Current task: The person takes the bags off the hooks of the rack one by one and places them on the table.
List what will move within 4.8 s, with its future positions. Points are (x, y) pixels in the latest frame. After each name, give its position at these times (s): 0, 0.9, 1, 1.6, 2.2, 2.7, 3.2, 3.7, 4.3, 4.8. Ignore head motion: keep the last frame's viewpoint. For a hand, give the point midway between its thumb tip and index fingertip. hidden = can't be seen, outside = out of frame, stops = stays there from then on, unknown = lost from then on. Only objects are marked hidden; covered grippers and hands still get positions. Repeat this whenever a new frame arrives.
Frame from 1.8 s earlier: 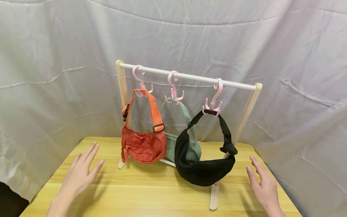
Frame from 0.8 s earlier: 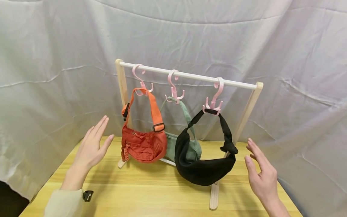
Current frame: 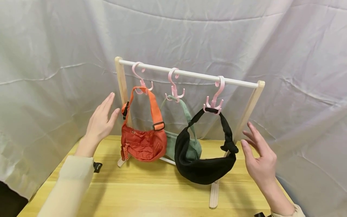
wooden rack with white rails: (187, 74) (187, 73) (187, 73) (186, 73) (186, 73) (185, 72) (183, 72) (181, 71) stops
left hand: (118, 101) (122, 96) (122, 96) (122, 96) (122, 96) (121, 96) (122, 96) (121, 96) (121, 96) (118, 97)

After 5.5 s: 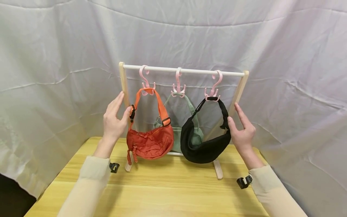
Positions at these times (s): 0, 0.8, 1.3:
left hand: (129, 101) (130, 87) (139, 79)
right hand: (234, 111) (204, 107) (188, 107)

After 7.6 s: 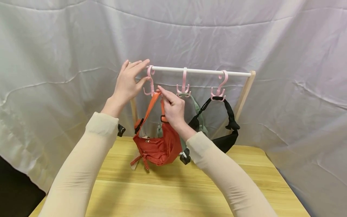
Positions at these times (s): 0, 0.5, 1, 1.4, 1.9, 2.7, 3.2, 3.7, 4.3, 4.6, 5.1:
red bag with orange strap: (158, 148) (160, 150) (161, 150) (162, 151) (163, 152) (164, 155) (164, 156) (165, 157) (163, 157) (161, 158) (159, 158)
left hand: (150, 70) (146, 74) (137, 89) (134, 104) (135, 120) (142, 139) (145, 142) (146, 143) (141, 144) (139, 143) (135, 139)
right hand: (160, 90) (164, 93) (165, 94) (167, 96) (169, 98) (172, 99) (172, 99) (175, 100) (179, 103) (181, 107) (183, 113)

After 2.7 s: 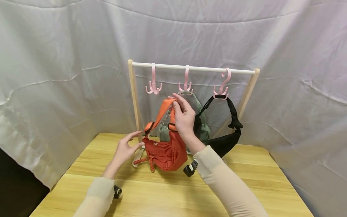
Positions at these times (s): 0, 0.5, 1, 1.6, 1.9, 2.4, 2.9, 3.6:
red bag with orange strap: (165, 153) (165, 154) (166, 155) (165, 155) (163, 157) (161, 156) (159, 155) (156, 153)
left hand: (144, 138) (146, 141) (148, 141) (143, 142) (141, 141) (136, 138) (132, 134) (131, 130)
right hand: (174, 97) (174, 98) (176, 98) (181, 101) (183, 105) (184, 111) (186, 121) (183, 135)

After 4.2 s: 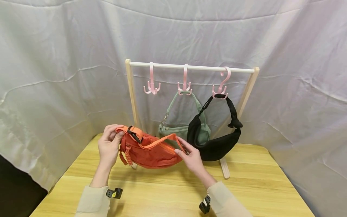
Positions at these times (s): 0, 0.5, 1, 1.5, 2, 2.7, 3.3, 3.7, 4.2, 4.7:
red bag with orange strap: (151, 151) (148, 153) (143, 156) (135, 160) (125, 166) (112, 169) (106, 170) (104, 173) (101, 177) (99, 179)
left hand: (125, 129) (121, 129) (115, 131) (106, 136) (94, 141) (83, 143) (81, 146) (80, 148) (80, 155) (79, 158)
right hand: (177, 144) (173, 150) (169, 151) (162, 153) (151, 157) (138, 158) (135, 159) (133, 162) (132, 165) (132, 165)

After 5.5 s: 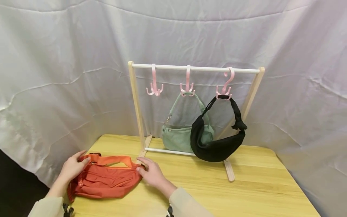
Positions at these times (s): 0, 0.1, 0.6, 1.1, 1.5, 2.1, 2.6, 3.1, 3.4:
left hand: (89, 153) (90, 152) (101, 148) (112, 142) (122, 139) (140, 136) (154, 129) (165, 117) (169, 111)
right hand: (138, 163) (139, 161) (144, 155) (153, 149) (162, 147) (179, 139) (192, 128) (197, 110) (196, 99)

